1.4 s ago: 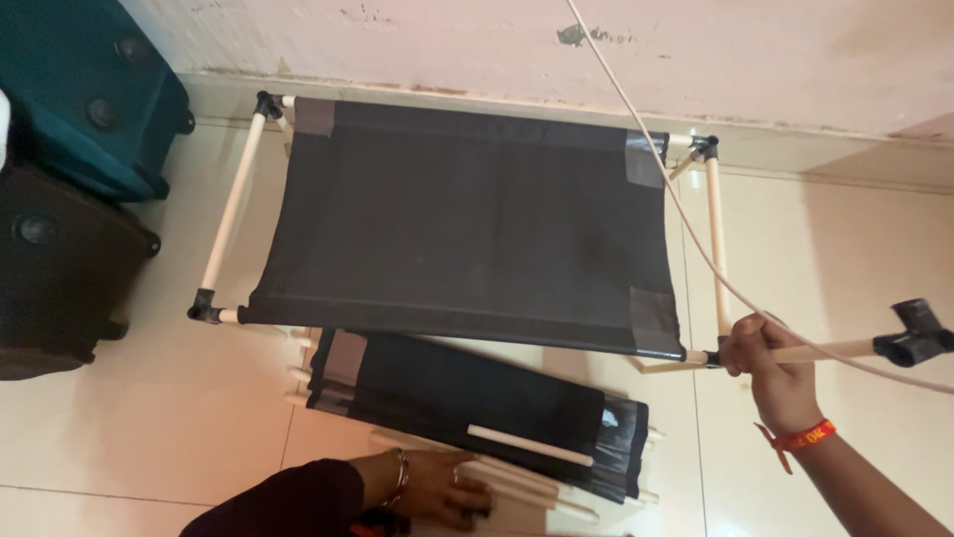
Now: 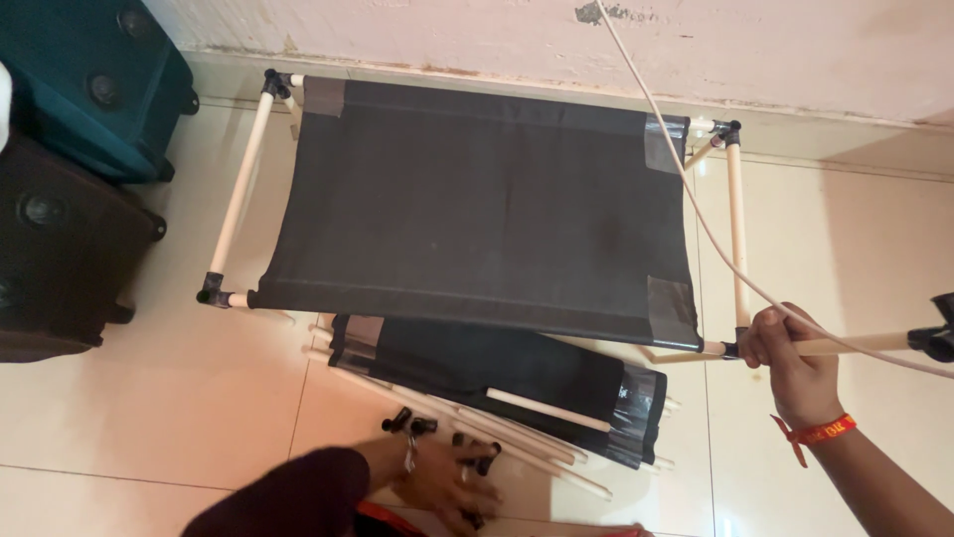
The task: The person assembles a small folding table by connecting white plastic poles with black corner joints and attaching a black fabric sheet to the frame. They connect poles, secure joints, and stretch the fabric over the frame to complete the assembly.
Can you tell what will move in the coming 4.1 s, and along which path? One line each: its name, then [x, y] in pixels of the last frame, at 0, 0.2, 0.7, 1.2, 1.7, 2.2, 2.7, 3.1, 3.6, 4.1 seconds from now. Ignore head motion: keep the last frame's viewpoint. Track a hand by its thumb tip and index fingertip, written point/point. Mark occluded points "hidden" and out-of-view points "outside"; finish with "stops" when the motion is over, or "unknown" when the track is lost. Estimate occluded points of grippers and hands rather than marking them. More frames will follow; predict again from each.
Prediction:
short white plastic pole: [549, 410] [549, 410] [549, 410] [565, 404] [569, 411] [619, 423] [684, 372] [682, 360] [707, 355] [724, 353]
black plastic corner joint: hidden hidden hidden hidden [512, 379] [572, 363] [614, 278] [605, 267] [603, 257] [604, 254]
left hand: [442, 506]/[468, 536] [456, 508]/[477, 530] [481, 470]/[501, 476] [513, 419]/[528, 395] [528, 388]/[538, 365] [583, 365]/[600, 350] [623, 280]/[646, 253] [620, 269]/[636, 238] [629, 261]/[633, 228] [634, 254]/[626, 220]
right hand: [766, 311]/[758, 337] [768, 312]/[759, 337] [753, 367]/[801, 344] [582, 449]/[571, 401] [593, 431]/[585, 424] [643, 436]/[633, 456] [682, 408]/[662, 419] [686, 404]/[682, 397] [712, 394]/[726, 381] [723, 396]/[745, 369]

